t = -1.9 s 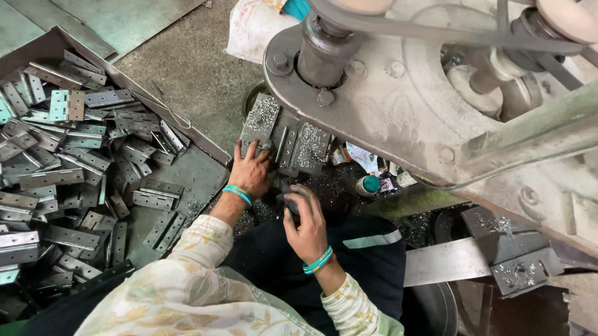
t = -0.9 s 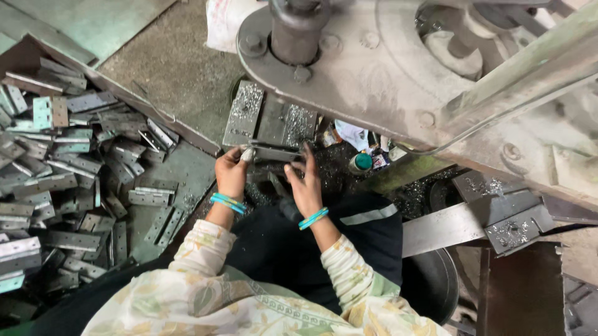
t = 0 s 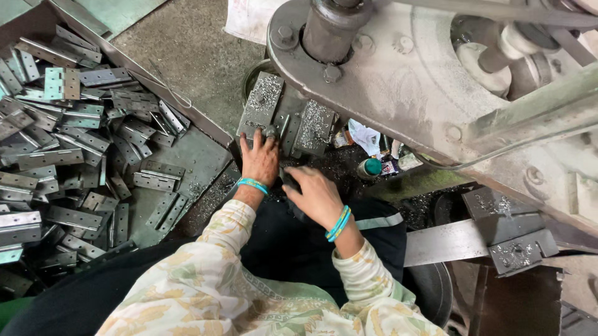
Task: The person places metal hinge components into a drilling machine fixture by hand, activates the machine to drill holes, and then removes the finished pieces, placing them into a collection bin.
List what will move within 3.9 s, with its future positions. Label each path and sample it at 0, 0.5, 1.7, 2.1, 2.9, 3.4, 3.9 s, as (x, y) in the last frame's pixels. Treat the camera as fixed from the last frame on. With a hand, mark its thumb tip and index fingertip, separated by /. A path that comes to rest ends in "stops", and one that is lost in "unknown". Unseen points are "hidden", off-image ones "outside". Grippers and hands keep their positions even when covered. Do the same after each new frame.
steel hinge: (285, 133) (284, 127) (292, 107) (289, 103) hidden hidden hidden
steel hinge: (167, 212) (167, 212) (167, 212) (167, 212) (154, 215) (160, 203) (168, 180)
bent metal lever with black handle: (288, 179) (281, 197) (286, 196) (283, 193) (274, 178) (277, 179) (281, 181)
left hand: (275, 155)/(274, 142) (275, 150)/(276, 137) (278, 130)/(282, 116) (281, 127)/(282, 117) (154, 199)/(148, 192) (171, 209)/(149, 190) (174, 177)/(172, 157)
right hand: (287, 188)/(289, 170) (282, 234)/(288, 204) (282, 231)/(285, 221) (282, 223)/(285, 213) (277, 201)/(283, 195) stops

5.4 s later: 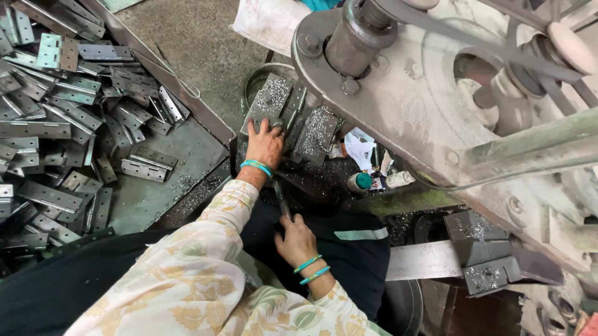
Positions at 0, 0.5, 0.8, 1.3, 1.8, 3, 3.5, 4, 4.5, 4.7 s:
steel hinge: (293, 112) (295, 111) (295, 110) (295, 116) (295, 111) (291, 116) (285, 140) (297, 144) (287, 135) (289, 129)
bent metal lever with black handle: (280, 197) (280, 186) (283, 190) (284, 184) (278, 177) (275, 182) (280, 178) (285, 187) stops
left hand: (278, 143)/(280, 136) (277, 140)/(278, 135) (282, 133)/(285, 126) (281, 136)/(286, 127) (283, 127)/(283, 125) (281, 142)/(282, 128) (267, 161)/(271, 148) (274, 142)/(277, 138) (279, 158)/(278, 141) (280, 148)/(280, 139)
right hand: (276, 237)/(281, 223) (277, 206)/(286, 199) (276, 215)/(283, 207) (277, 209)/(285, 203) (276, 195)/(286, 190) (271, 200)/(281, 199) (272, 197)/(283, 187) (312, 152)/(318, 142) (291, 159)/(288, 148) (281, 196)/(284, 175)

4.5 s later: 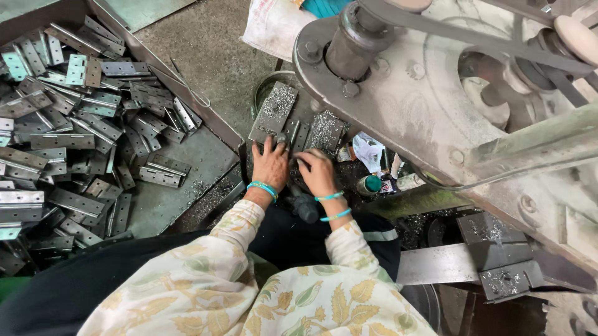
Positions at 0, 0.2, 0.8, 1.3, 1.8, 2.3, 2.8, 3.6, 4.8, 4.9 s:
steel hinge: (294, 138) (297, 134) (297, 127) (301, 122) (304, 117) (303, 113) (301, 104) hidden hidden hidden
steel hinge: (163, 173) (163, 173) (163, 173) (163, 173) (163, 173) (163, 173) (163, 173) (157, 161) (182, 138) (203, 128)
bent metal lever with black handle: (294, 190) (291, 187) (290, 182) (290, 185) (289, 187) (290, 192) (286, 201) (279, 182) (286, 180) (285, 183)
left hand: (288, 162)/(287, 146) (289, 152)/(288, 144) (289, 151)/(288, 142) (291, 143)/(292, 136) (293, 136)/(294, 130) (292, 139)/(294, 130) (292, 131)/(293, 124) (181, 176)/(160, 158) (188, 155)/(167, 138) (204, 145)/(185, 123)
right hand: (299, 162)/(296, 152) (289, 198)/(291, 178) (289, 195)/(293, 191) (290, 202)/(295, 198) (286, 205)/(294, 201) (283, 214)/(292, 206) (278, 231)/(285, 221) (281, 207)/(290, 204) stops

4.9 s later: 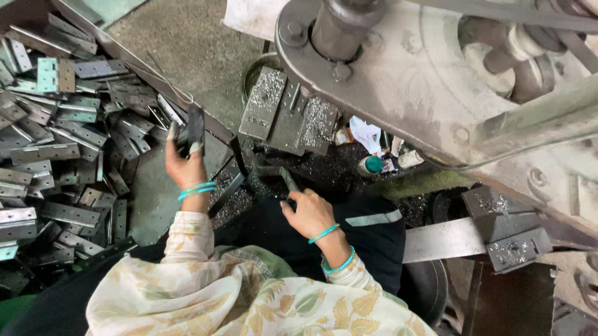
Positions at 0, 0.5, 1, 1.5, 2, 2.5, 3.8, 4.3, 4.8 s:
steel hinge: (192, 129) (293, 117) (295, 111) (295, 104) (295, 99) (295, 98) (299, 95) (295, 117) (286, 138)
bent metal lever with black handle: (286, 176) (293, 181) (293, 182) (293, 186) (289, 175) (287, 175) (293, 195) (289, 183) (286, 179)
left hand: (197, 144)/(173, 123) (282, 163)/(288, 141) (284, 142)/(283, 129) (286, 142)/(284, 129) (285, 132)/(288, 117) (288, 123)/(289, 111) (292, 117)/(294, 102) (285, 141)/(286, 125) (273, 158)/(276, 145)
right hand: (282, 205)/(291, 200) (284, 206)/(293, 200) (285, 208)/(294, 201) (285, 216)/(295, 208) (285, 198)/(295, 191) (285, 196)/(295, 195) (286, 227)/(293, 218) (281, 206)/(291, 200) (280, 203)/(290, 185)

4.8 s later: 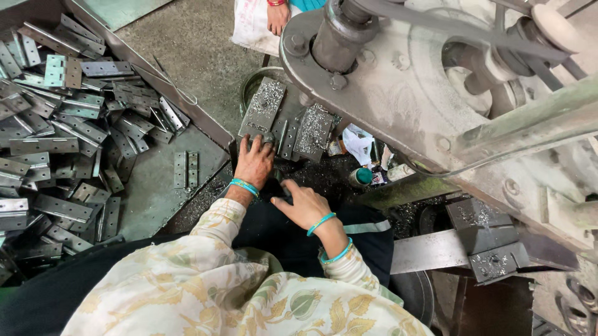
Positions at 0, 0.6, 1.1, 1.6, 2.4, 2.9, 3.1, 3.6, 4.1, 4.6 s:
steel hinge: (283, 138) (295, 142) (287, 128) (290, 124) (297, 109) (296, 102) (295, 103) hidden hidden hidden
steel hinge: (186, 170) (186, 170) (186, 170) (186, 170) (186, 170) (186, 170) (186, 170) (194, 161) (193, 161) (259, 133)
bent metal lever with black handle: (280, 179) (287, 184) (289, 183) (283, 189) (285, 184) (281, 182) (281, 199) (281, 176) stops
left hand: (270, 160)/(273, 147) (271, 142)/(266, 120) (276, 148)/(279, 135) (279, 147)/(282, 133) (285, 130)/(289, 119) (285, 128)/(289, 116) (284, 127)/(287, 115) (196, 168)/(181, 146) (185, 165)/(169, 147) (258, 136)/(244, 108)
right hand: (274, 199)/(284, 184) (313, 150)/(318, 143) (290, 179)/(290, 165) (276, 217)/(282, 195) (278, 209)/(286, 186) (277, 202)/(285, 192) (274, 228)/(281, 217) (276, 199)/(283, 190) stops

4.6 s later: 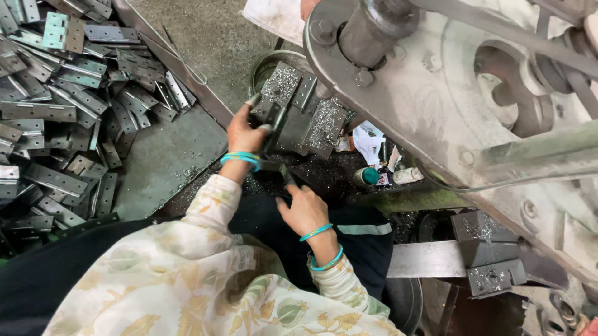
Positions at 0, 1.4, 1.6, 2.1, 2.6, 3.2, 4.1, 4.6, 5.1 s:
steel hinge: (268, 126) (302, 90) (304, 100) (306, 99) (307, 94) (296, 126) (305, 133) (297, 126) (301, 113)
bent metal lever with black handle: (285, 173) (285, 177) (284, 195) (284, 194) (284, 190) (289, 179) (287, 185) (292, 182) (288, 192)
left hand: (266, 129)/(254, 97) (288, 131)/(291, 119) (287, 131)/(291, 118) (293, 121)/(294, 111) (293, 118)/(296, 109) (278, 156)/(281, 142) (279, 128)/(279, 112) (283, 142)/(285, 129) (286, 137)/(289, 124)
right hand: (278, 199)/(287, 189) (276, 197)/(288, 192) (273, 223)/(281, 213) (271, 221)/(280, 211) (270, 221)/(280, 213) (278, 197)/(289, 194) (321, 148)/(328, 142) (295, 175)/(298, 160) (278, 218)/(284, 205)

